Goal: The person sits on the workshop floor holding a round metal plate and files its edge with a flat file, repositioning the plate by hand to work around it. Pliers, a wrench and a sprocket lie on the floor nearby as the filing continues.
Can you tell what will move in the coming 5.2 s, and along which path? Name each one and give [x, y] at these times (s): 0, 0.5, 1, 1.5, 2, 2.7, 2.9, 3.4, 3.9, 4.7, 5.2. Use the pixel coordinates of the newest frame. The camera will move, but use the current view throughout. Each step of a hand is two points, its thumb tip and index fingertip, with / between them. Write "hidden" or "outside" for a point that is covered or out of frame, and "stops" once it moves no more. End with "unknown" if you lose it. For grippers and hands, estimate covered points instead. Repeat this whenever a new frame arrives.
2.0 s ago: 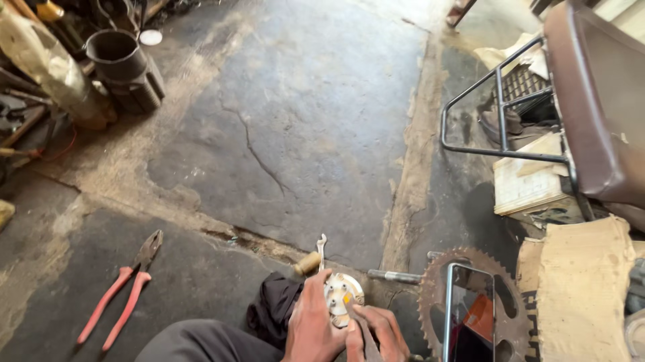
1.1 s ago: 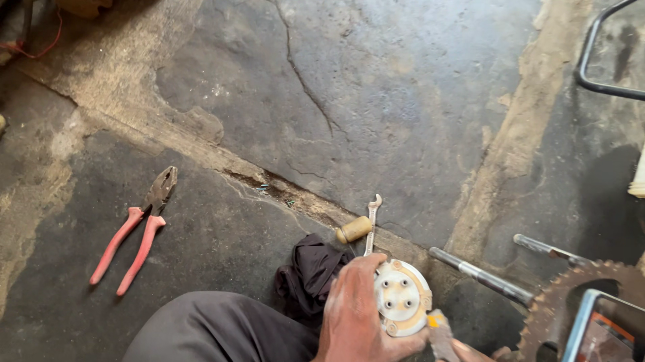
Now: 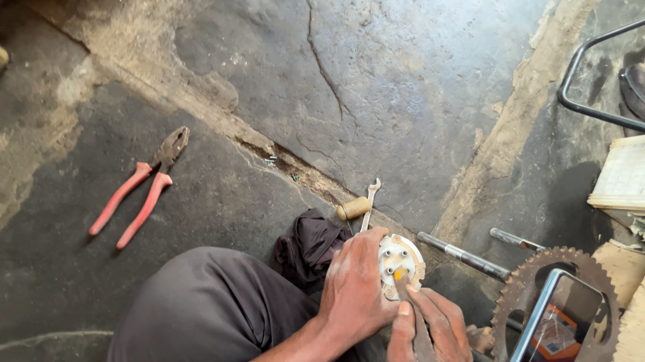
flat metal file with yellow tip: [416, 322] [420, 330] [424, 331] [417, 338] [413, 336] [440, 327] [429, 331] [421, 328] [414, 325] [416, 325] [413, 329]
left hand: [408, 290]/[383, 231] [408, 289]/[385, 231] [411, 288]/[388, 233] [408, 290]/[383, 232] [403, 290]/[383, 232] [412, 300]/[387, 227] [412, 300]/[383, 230] [404, 291]/[375, 232] [400, 285]/[366, 231] [402, 281]/[369, 228] [399, 285]/[374, 232]
right hand: [407, 304]/[415, 290] [409, 308]/[417, 293] [415, 307]/[421, 292] [405, 312]/[410, 299] [402, 307]/[407, 297] [432, 316]/[444, 306] [418, 313]/[429, 303] [410, 306]/[419, 298] [404, 302]/[420, 295] [403, 302]/[416, 295] [406, 307]/[418, 301]

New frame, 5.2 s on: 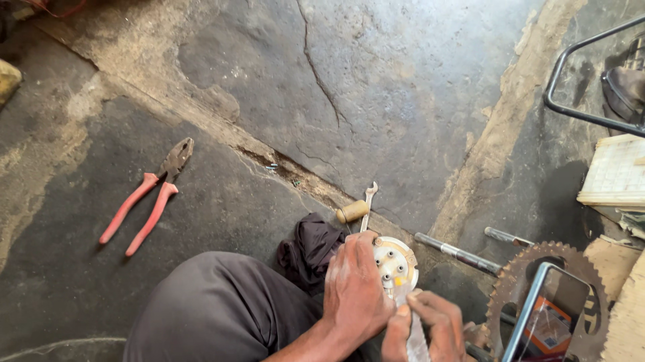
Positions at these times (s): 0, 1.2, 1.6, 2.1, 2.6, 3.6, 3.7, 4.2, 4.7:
round metal plate with four posts: [391, 267] [394, 269] [392, 273] [384, 274] [375, 269] [376, 271] [377, 271] [381, 274] [381, 280]
flat metal file with yellow tip: [413, 327] [419, 327] [441, 322] [420, 341] [412, 317] [398, 317] [401, 319] [427, 327] [430, 329]
left hand: [399, 285]/[374, 234] [413, 295]/[379, 236] [414, 304]/[382, 237] [401, 298]/[367, 234] [389, 301]/[368, 234] [389, 294]/[375, 236] [392, 294]/[377, 235] [385, 306]/[390, 242] [374, 312]/[398, 253]
right hand: [406, 306]/[417, 300] [408, 309]/[424, 303] [440, 323]/[450, 316] [424, 319]/[432, 312] [401, 325]/[405, 314] [389, 294]/[403, 284] [393, 296]/[407, 285] [410, 301]/[419, 286] [399, 305]/[404, 293]

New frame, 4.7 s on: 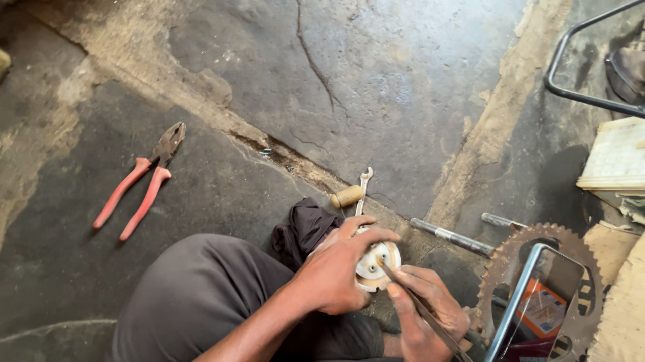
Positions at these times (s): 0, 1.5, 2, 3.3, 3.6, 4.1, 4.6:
round metal plate with four posts: [375, 262] [382, 266] [382, 264] [383, 275] [382, 278] [378, 278] [376, 277]
flat metal file with yellow tip: [423, 311] [417, 316] [415, 313] [453, 331] stops
left hand: [367, 294]/[392, 235] [391, 298]/[399, 245] [390, 300]/[397, 241] [385, 315]/[400, 250] [379, 317]/[401, 255] [375, 319]/[396, 255] [373, 319]/[396, 257]
right hand: [393, 287]/[397, 276] [401, 294]/[408, 284] [398, 294]/[404, 287] [418, 299]/[415, 291] [418, 303]/[413, 295] [412, 303]/[406, 295] [407, 299]/[401, 293]

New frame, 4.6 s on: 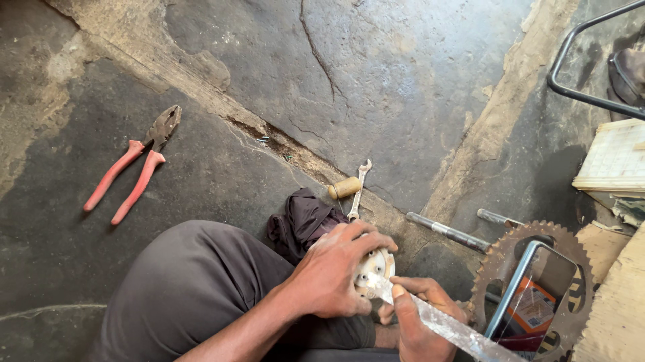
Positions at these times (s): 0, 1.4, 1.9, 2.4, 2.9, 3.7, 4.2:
round metal plate with four posts: [371, 268] [372, 235] [386, 248] [376, 251] [377, 244] [384, 239] [384, 242]
flat metal file with yellow tip: [439, 322] [470, 320] [452, 320] [460, 328] [438, 331] [423, 302] [418, 315]
left hand: [366, 310]/[391, 249] [384, 272]/[367, 203] [395, 277]/[378, 216] [397, 272]/[361, 215] [401, 267]/[363, 207] [401, 264]/[376, 207] [397, 270]/[373, 211]
right hand: [400, 291]/[394, 285] [398, 257]/[398, 246] [410, 260]/[411, 257] [411, 264]/[411, 257] [400, 279]/[411, 262] [402, 270]/[407, 262] [400, 276]/[402, 276]

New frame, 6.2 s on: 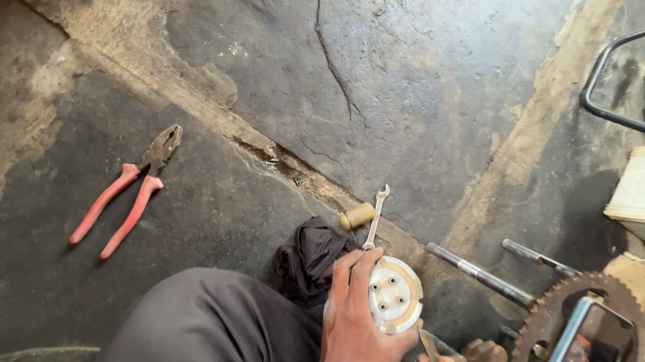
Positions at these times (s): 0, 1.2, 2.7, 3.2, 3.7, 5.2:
round metal plate with four posts: [391, 295] [410, 290] [407, 287] [405, 284] [406, 285] [399, 313]
flat metal file with yellow tip: [429, 346] [447, 342] [448, 344] [444, 335] [445, 332] [452, 335]
left hand: [413, 325]/[376, 252] [432, 322]/[397, 250] [425, 317]/[398, 250] [424, 313]/[392, 245] [429, 313]/[395, 248] [387, 348]/[399, 265]
right hand: outside/[461, 341] [445, 344]/[445, 323] [433, 328]/[438, 302] [430, 327]/[438, 311] [431, 328]/[438, 313] [442, 353]/[451, 339]

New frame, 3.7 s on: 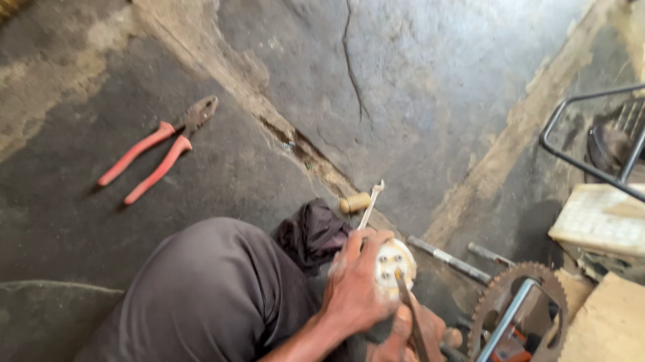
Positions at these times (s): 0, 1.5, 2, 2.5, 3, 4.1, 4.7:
round metal plate with four posts: [391, 266] [382, 289] [374, 286] [365, 279] [358, 277] [367, 277] [368, 278]
flat metal file with yellow tip: [413, 320] [418, 324] [386, 337] [373, 330] [353, 322] [362, 321] [391, 329]
left hand: [407, 292]/[386, 234] [367, 319]/[387, 250] [343, 307]/[384, 253] [367, 313]/[370, 241] [359, 309]/[370, 244] [373, 298]/[376, 242] [359, 315]/[374, 240]
right hand: [401, 315]/[409, 304] [408, 339]/[417, 327] [375, 343]/[389, 331] [385, 329]/[378, 314] [355, 321]/[359, 312] [365, 318]/[363, 316] [376, 325]/[375, 323]

